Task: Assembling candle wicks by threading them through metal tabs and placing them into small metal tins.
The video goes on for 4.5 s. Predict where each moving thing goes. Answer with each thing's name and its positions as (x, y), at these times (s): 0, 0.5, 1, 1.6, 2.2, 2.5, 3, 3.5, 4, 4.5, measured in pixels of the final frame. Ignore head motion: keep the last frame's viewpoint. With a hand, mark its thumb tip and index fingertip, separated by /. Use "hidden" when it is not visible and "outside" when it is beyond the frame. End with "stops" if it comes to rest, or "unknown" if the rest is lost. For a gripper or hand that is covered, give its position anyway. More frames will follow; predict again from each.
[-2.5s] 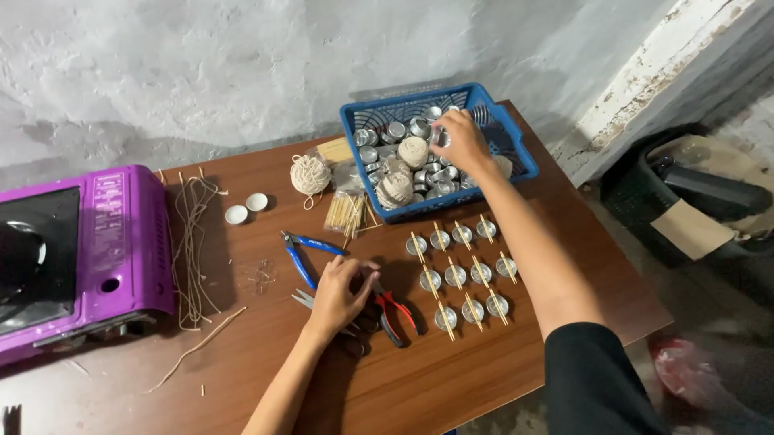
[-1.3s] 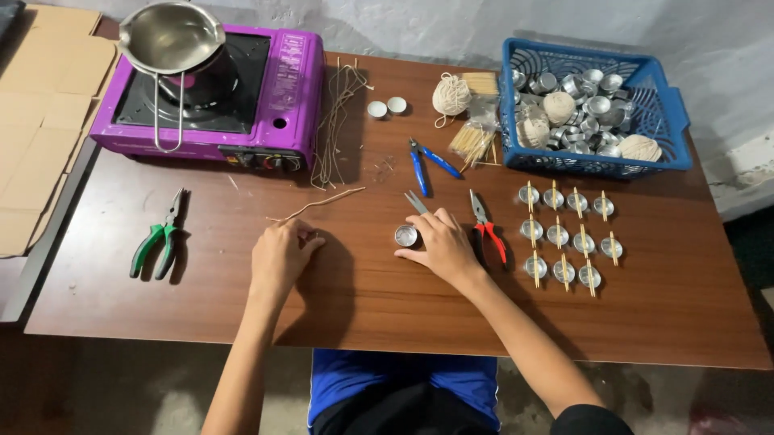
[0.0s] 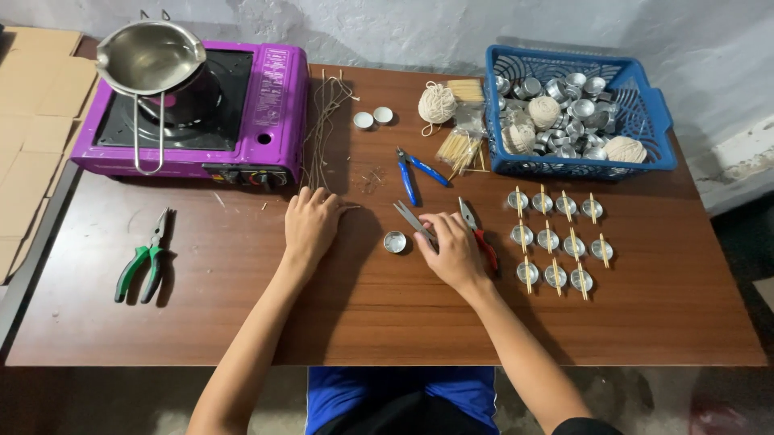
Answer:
pair of wooden toothpicks: hidden hidden hidden (454, 174) (453, 169) (448, 173) (439, 183) (428, 194) (410, 206) (400, 204)
left hand: (345, 209)/(335, 206) (370, 220)/(359, 214) (370, 220)/(360, 215) (370, 221)/(356, 217) (368, 219)/(357, 213) (368, 220)/(359, 213) (370, 222)/(356, 215) (417, 212)/(418, 197) (410, 206)/(405, 204) (382, 210)/(376, 201)
right hand: (417, 235)/(420, 220) (464, 202)/(464, 191) (453, 170)/(448, 169) (458, 177)/(459, 176) (463, 175)/(466, 178) (463, 163)/(464, 166) (459, 182)/(464, 189) (453, 197)/(450, 200) (413, 211)/(412, 205) (413, 207)/(408, 202)

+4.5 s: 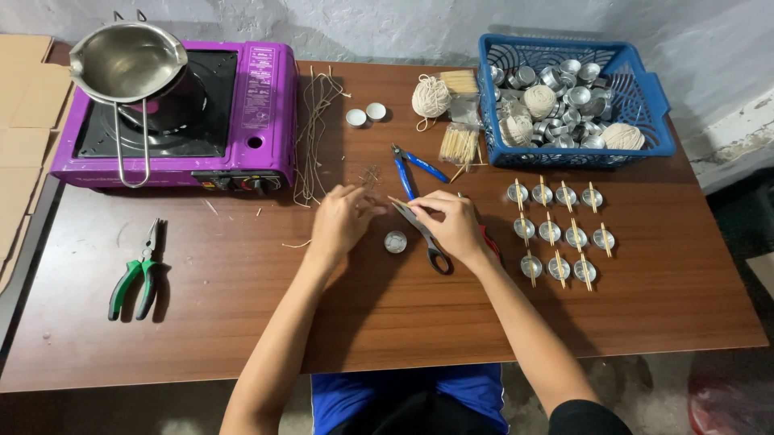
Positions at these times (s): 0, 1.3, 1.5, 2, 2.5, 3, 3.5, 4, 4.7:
pair of wooden toothpicks: (400, 204) (388, 199) (389, 199) (387, 200) (380, 222) stops
left hand: (381, 211)/(375, 202) (394, 204)/(392, 200) (397, 202)/(392, 197) (393, 203)/(390, 199) (346, 176)/(340, 166) (343, 179)/(340, 170) (354, 166)/(341, 153) (365, 170)/(364, 160) (357, 165)/(352, 158)
right hand: (414, 207)/(408, 202) (398, 209)/(394, 204) (394, 210)/(391, 206) (396, 214)/(390, 204) (392, 225)/(388, 223) (375, 180)/(377, 173) (371, 166)/(368, 162) (369, 168)/(366, 163) (381, 163)/(385, 160)

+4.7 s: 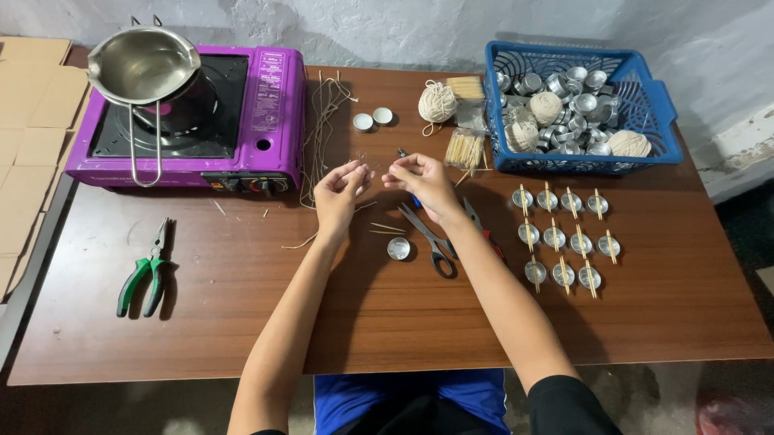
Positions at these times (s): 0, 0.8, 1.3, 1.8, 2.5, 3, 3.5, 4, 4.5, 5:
blue-handled wire cutters: (411, 175) (411, 175) (411, 175) (411, 175) (411, 169) (412, 206) (407, 202) (410, 200) (435, 203) (431, 198)
right hand: (388, 167)/(391, 164) (474, 259)/(480, 245) (472, 253)/(483, 243) (473, 228)/(483, 219) (410, 191)/(434, 177) (403, 205)/(404, 216) (401, 202)/(407, 219) (400, 204)/(410, 226) (419, 214)/(432, 220) (420, 213)/(438, 195)

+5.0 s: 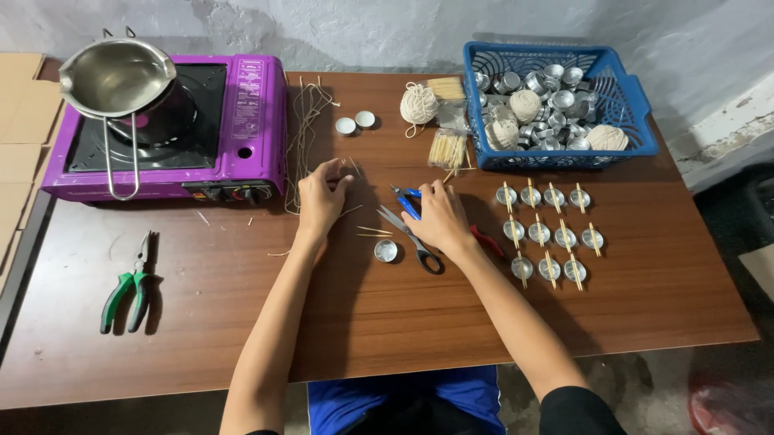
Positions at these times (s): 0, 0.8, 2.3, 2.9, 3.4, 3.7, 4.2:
short thin wire: hidden hidden (376, 197) (355, 184) stops
left hand: (351, 177)/(337, 161) (346, 202)/(344, 180) (385, 205)/(381, 199) (354, 188)/(352, 183) stops
right hand: (405, 215)/(423, 196) (411, 166)/(412, 157) (378, 197)/(378, 191) (375, 236)/(385, 227) (377, 228)/(377, 229) (381, 227)/(385, 234) (378, 239)/(378, 227)

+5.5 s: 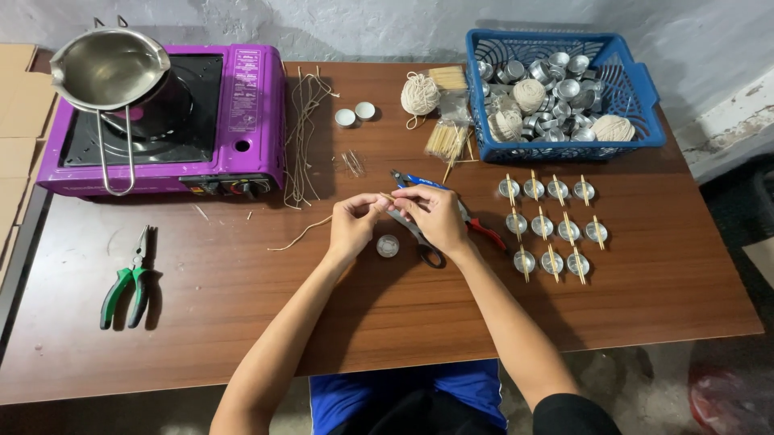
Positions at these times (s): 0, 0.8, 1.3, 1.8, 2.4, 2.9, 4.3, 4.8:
pair of wooden toothpicks: (391, 197) (390, 195) (391, 196) (387, 197) (392, 202) (386, 215) (386, 221) (390, 202)
short thin wire: (386, 199) (388, 198) (391, 197) (390, 199) (393, 202) (386, 214) (385, 220) (390, 201)
left hand: (388, 198)/(390, 198) (393, 199)/(392, 197) (396, 201)/(394, 203) (395, 204)/(391, 203) (388, 211)/(387, 209) (377, 209)/(373, 209) (369, 217)/(371, 215) (388, 208)/(385, 208)
right hand: (395, 197)/(393, 193) (395, 194)/(388, 193) (398, 195)/(392, 194) (394, 197)/(389, 195) (400, 201)/(397, 200) (389, 212)/(388, 214) (391, 220)/(390, 222) (395, 199)/(394, 200)

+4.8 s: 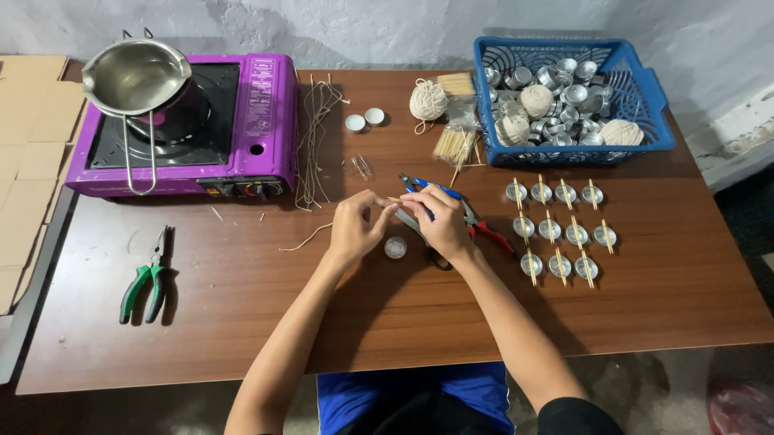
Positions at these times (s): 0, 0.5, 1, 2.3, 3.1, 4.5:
pair of wooden toothpicks: (395, 201) (395, 206) (392, 217) (394, 203) (393, 209) (392, 202)
short thin wire: (397, 202) (394, 209) (392, 217) (394, 204) (393, 209) (392, 202)
right hand: (401, 199)/(400, 200) (402, 202)/(399, 202) (394, 219)/(398, 217) (399, 201)/(405, 193) (394, 214)/(387, 203) (398, 201)/(394, 198)

